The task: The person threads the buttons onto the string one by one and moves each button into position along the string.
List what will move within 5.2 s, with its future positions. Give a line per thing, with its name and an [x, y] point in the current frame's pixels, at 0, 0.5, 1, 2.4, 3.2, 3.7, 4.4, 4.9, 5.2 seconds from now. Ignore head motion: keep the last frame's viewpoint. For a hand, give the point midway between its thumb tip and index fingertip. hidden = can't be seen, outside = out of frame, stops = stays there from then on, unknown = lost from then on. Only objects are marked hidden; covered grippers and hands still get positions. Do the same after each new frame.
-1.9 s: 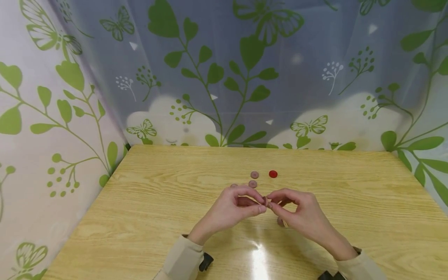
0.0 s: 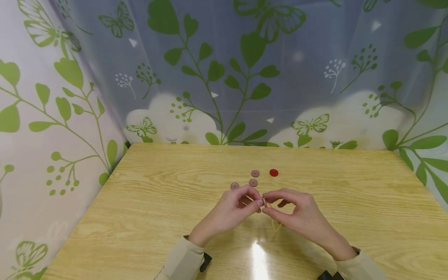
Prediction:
thin yellow string: [275, 222] [273, 225] [274, 224] [259, 207] stops
mauve round button: [258, 210] [257, 212] [255, 212] hidden hidden [279, 220] stops
mauve round button: [265, 202] [265, 207] [265, 207] [267, 211] [272, 210] [277, 210] [280, 211] stops
left hand: [261, 200] [260, 202] [257, 201] [244, 195] [244, 193] [242, 192] [238, 190] stops
right hand: [262, 201] [261, 204] [262, 204] [264, 208] [269, 206] [273, 206] stops

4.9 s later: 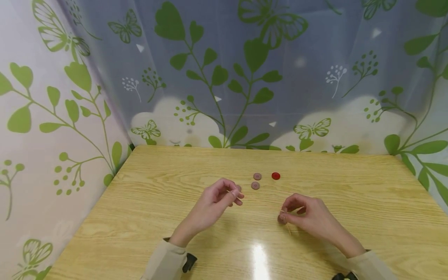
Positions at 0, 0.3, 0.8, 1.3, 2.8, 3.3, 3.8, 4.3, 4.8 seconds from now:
thin yellow string: [263, 206] [263, 206] [262, 207] [256, 209] [252, 213] [261, 207] [269, 206] [272, 208] [273, 209]
mauve round button: [283, 213] [283, 214] [280, 214] [269, 217] stops
left hand: [238, 190] [239, 191] [238, 192] [238, 191] [250, 199] [245, 195] [233, 187] [236, 185] [239, 183]
right hand: [278, 209] [277, 209] [275, 210] [273, 205] [254, 204] [259, 201] [264, 199] [267, 199] [268, 199]

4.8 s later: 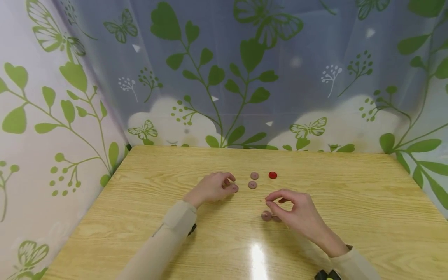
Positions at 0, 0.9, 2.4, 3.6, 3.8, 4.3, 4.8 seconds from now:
mauve round button: [234, 188] [234, 188] [233, 179] [243, 192] [246, 193] [251, 198] [253, 199]
left hand: [236, 183] [235, 186] [234, 177] [244, 190] [247, 191] [250, 195] [252, 197]

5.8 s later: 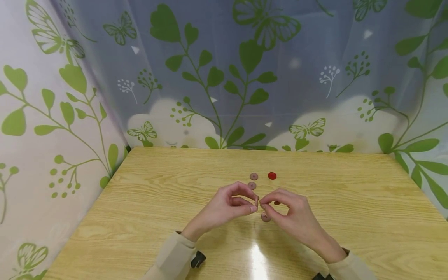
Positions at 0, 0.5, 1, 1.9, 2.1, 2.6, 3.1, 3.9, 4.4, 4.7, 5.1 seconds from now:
thin yellow string: [263, 209] [263, 210] [263, 210] [259, 208] [260, 208] [261, 209] [259, 210] [254, 206] [252, 202] stops
left hand: [254, 199] [254, 200] [254, 200] [252, 199] [253, 200] [254, 202] [254, 202] [246, 198] [241, 195] stops

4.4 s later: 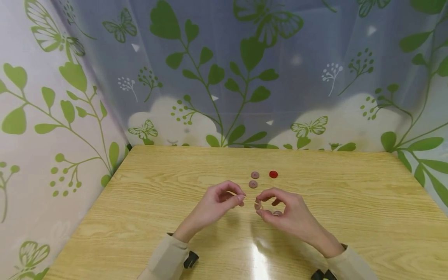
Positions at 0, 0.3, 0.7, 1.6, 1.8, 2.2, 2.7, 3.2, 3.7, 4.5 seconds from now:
thin yellow string: [253, 201] [252, 201] [252, 201] [253, 202] [253, 202] [253, 202] [252, 203] [251, 205] [251, 207] [249, 212]
mauve round button: [258, 205] [258, 205] [259, 205] [260, 207] [260, 208] [261, 208] [261, 210] [259, 213] [258, 217] [257, 217]

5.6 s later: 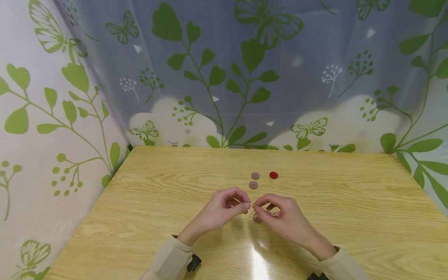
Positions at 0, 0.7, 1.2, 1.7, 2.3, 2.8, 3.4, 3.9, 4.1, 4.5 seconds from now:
thin yellow string: [251, 211] [259, 209] [260, 209] [266, 212] [268, 213] stops
left hand: [249, 201] [252, 201] [253, 201] [248, 194] [247, 182] [247, 178] [255, 179] [255, 181] stops
right hand: [253, 206] [259, 204] [259, 204] [263, 203] [267, 202] stops

